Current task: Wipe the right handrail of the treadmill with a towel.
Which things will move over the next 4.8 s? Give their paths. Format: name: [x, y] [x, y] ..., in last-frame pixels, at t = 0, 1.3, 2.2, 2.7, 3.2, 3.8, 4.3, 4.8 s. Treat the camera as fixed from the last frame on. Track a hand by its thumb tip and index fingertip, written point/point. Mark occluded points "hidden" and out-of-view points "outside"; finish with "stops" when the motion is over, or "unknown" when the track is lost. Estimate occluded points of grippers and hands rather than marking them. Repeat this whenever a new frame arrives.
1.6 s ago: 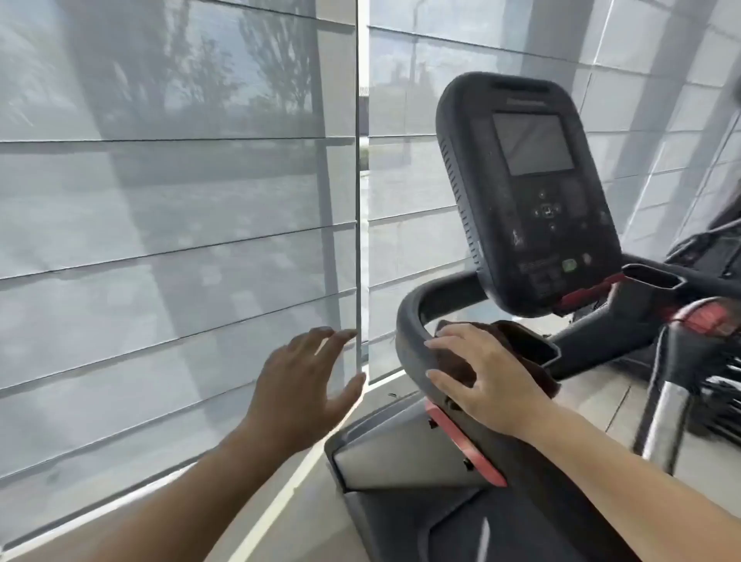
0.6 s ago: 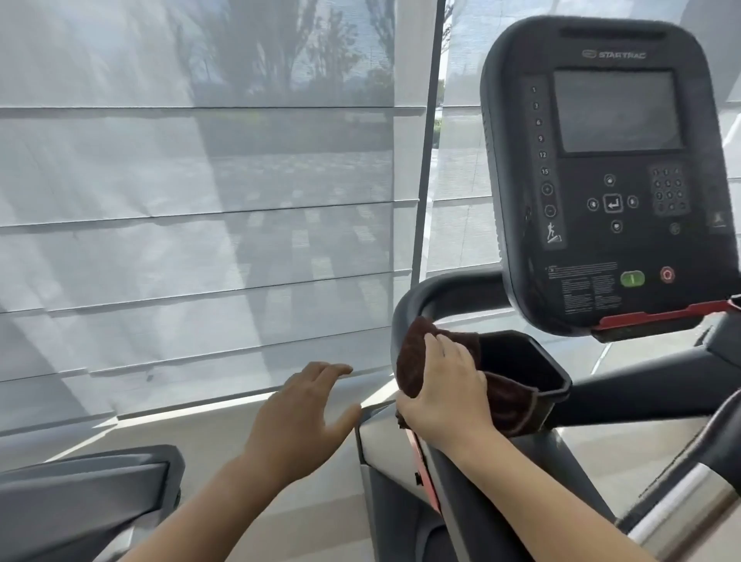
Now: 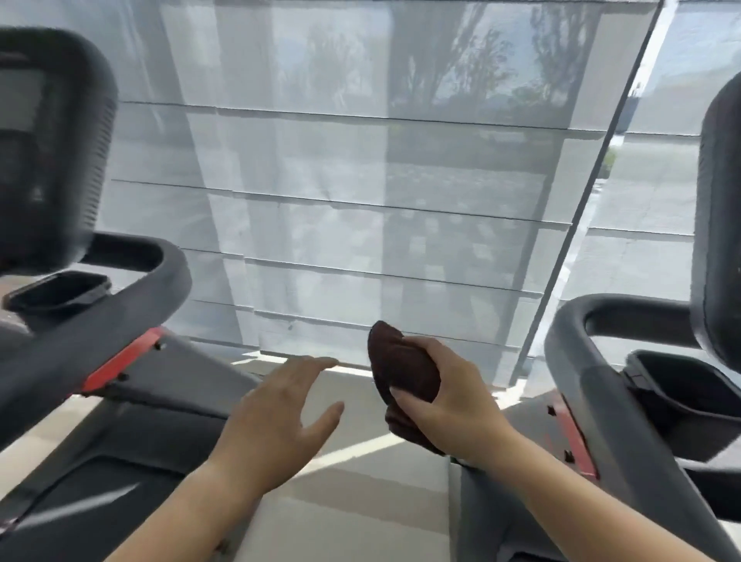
dark brown towel: [408, 380] hidden hidden hidden hidden hidden hidden outside

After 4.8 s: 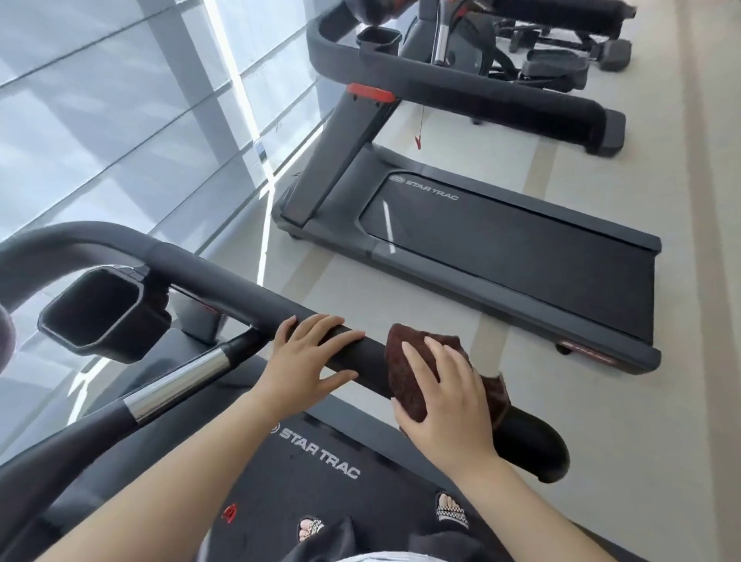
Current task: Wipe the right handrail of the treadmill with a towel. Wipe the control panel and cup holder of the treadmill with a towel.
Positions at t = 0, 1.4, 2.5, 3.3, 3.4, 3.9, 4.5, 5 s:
dark brown towel: [434, 377] [346, 341] [295, 325] [217, 299] [173, 291] [118, 274] [103, 274] [90, 324]
left hand: [354, 371]/[358, 332] [214, 368]/[212, 350] [203, 369]/[185, 367] [21, 389]/[35, 387] [9, 391]/[21, 386] outside outside [6, 419]/outside
right hand: [396, 399]/[410, 346] [321, 377]/[313, 318] [277, 358]/[261, 307] [196, 315]/[191, 269] [149, 312]/[140, 264] [77, 295]/[67, 259] [63, 294]/[46, 262] [57, 362]/[25, 328]

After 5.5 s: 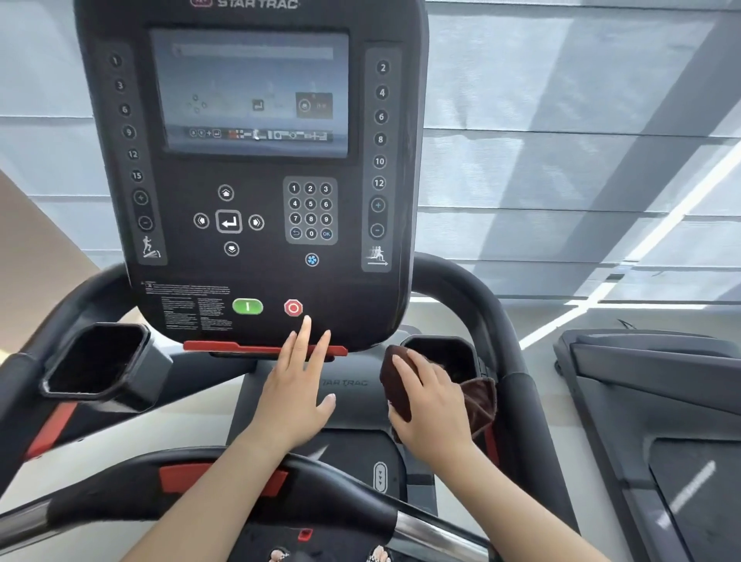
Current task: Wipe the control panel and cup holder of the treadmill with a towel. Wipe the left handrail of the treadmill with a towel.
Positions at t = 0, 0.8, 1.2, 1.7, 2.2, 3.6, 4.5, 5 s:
dark brown towel: [428, 394] [438, 350] [446, 350] [449, 341] [450, 337] [443, 404] [414, 558] [403, 554]
left hand: [335, 390]/[326, 328] [334, 391]/[327, 329] [340, 367]/[330, 312] [348, 366]/[343, 309] [347, 368]/[344, 309] [348, 390]/[348, 340] [322, 456]/[293, 486] [321, 452]/[295, 485]
right hand: [391, 413]/[397, 362] [410, 344]/[418, 306] [416, 353]/[423, 312] [432, 342]/[431, 313] [436, 340]/[431, 307] [432, 400]/[439, 367] [376, 535]/[405, 482] [362, 536]/[403, 486]

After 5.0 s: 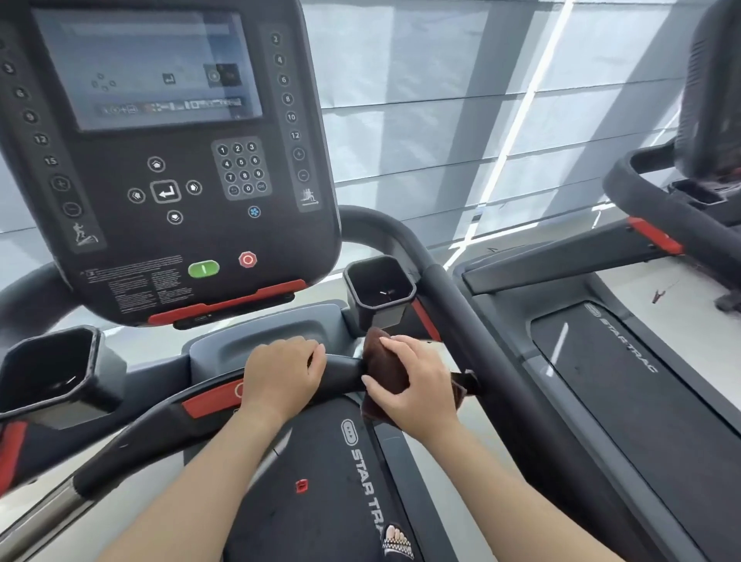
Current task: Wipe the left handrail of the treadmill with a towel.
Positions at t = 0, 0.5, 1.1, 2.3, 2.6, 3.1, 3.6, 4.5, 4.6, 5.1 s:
dark brown towel: [396, 377] [432, 374] [427, 373] [414, 376] [358, 378] [303, 360] [268, 382] [210, 410] [210, 412] [217, 409]
left hand: [315, 346]/[304, 372] [335, 347]/[330, 370] [334, 347]/[327, 370] [265, 360]/[254, 382] [264, 358]/[256, 378] [219, 363]/[211, 395] [153, 396]/[145, 434] [127, 424]/[121, 453] [125, 426]/[125, 449] [123, 427]/[131, 444]
right hand: [366, 377]/[382, 341] [417, 370]/[419, 338] [398, 370]/[396, 335] [396, 377]/[406, 340] [320, 375]/[328, 332] [254, 348]/[264, 324] [215, 388]/[226, 346] [146, 416]/[162, 369] [153, 429]/[165, 373] [160, 432]/[169, 380]

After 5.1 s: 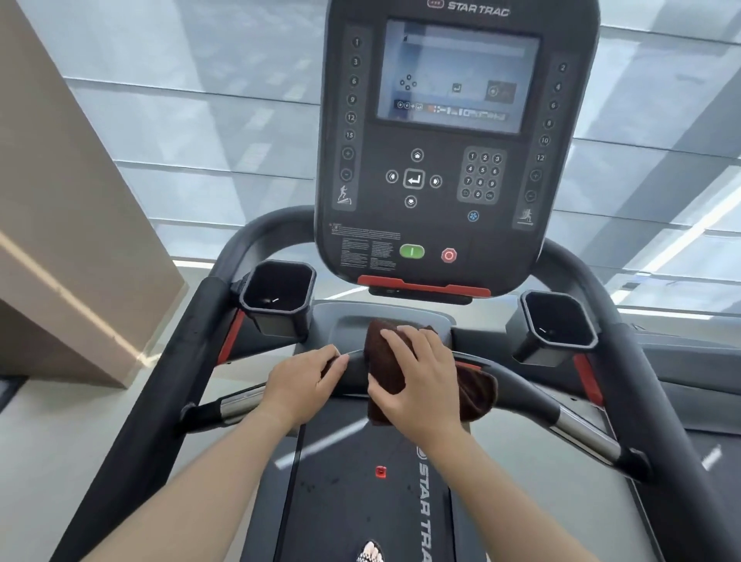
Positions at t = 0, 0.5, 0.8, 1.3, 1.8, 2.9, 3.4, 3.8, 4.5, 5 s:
dark brown towel: [417, 375] [418, 372] [375, 370] [342, 379] [256, 404] [290, 391] [266, 394] [254, 401] [329, 379] [447, 386]
left hand: [342, 356]/[334, 371] [341, 355]/[334, 379] [283, 372]/[284, 384] [190, 395]/[196, 390] [171, 394]/[171, 357] [172, 394]/[171, 357] [170, 394]/[169, 356] [170, 392]/[168, 355] [168, 391]/[172, 358] [164, 401]/[164, 369]
right hand: [372, 374]/[385, 335] [372, 366]/[381, 327] [324, 368]/[331, 329] [290, 377]/[304, 347] [203, 419]/[220, 386] [230, 400]/[243, 361] [216, 411]/[240, 368] [209, 427]/[225, 393] [286, 393]/[299, 358] [411, 400]/[423, 367]

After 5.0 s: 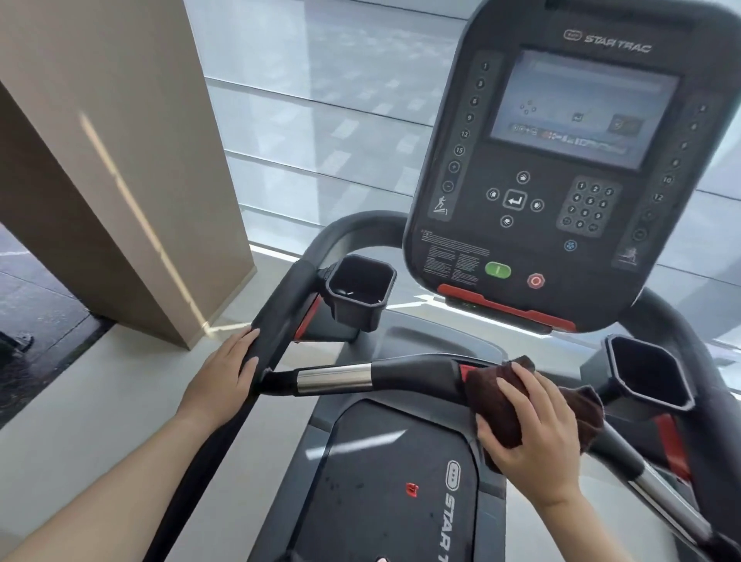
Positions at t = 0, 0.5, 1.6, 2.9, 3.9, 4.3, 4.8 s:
dark brown towel: [523, 408] [472, 388] [270, 343] [355, 292] [352, 256] [379, 247] [371, 284]
left hand: [252, 359]/[256, 331] [250, 361]/[255, 333] [216, 403]/[215, 381] [298, 291]/[291, 267] [305, 277]/[302, 255] stops
right hand: [483, 413]/[499, 384] [424, 393]/[434, 355] [255, 325]/[269, 299] [326, 298]/[332, 273] [326, 252]/[330, 235] [378, 240]/[381, 214] [363, 283]/[369, 263]

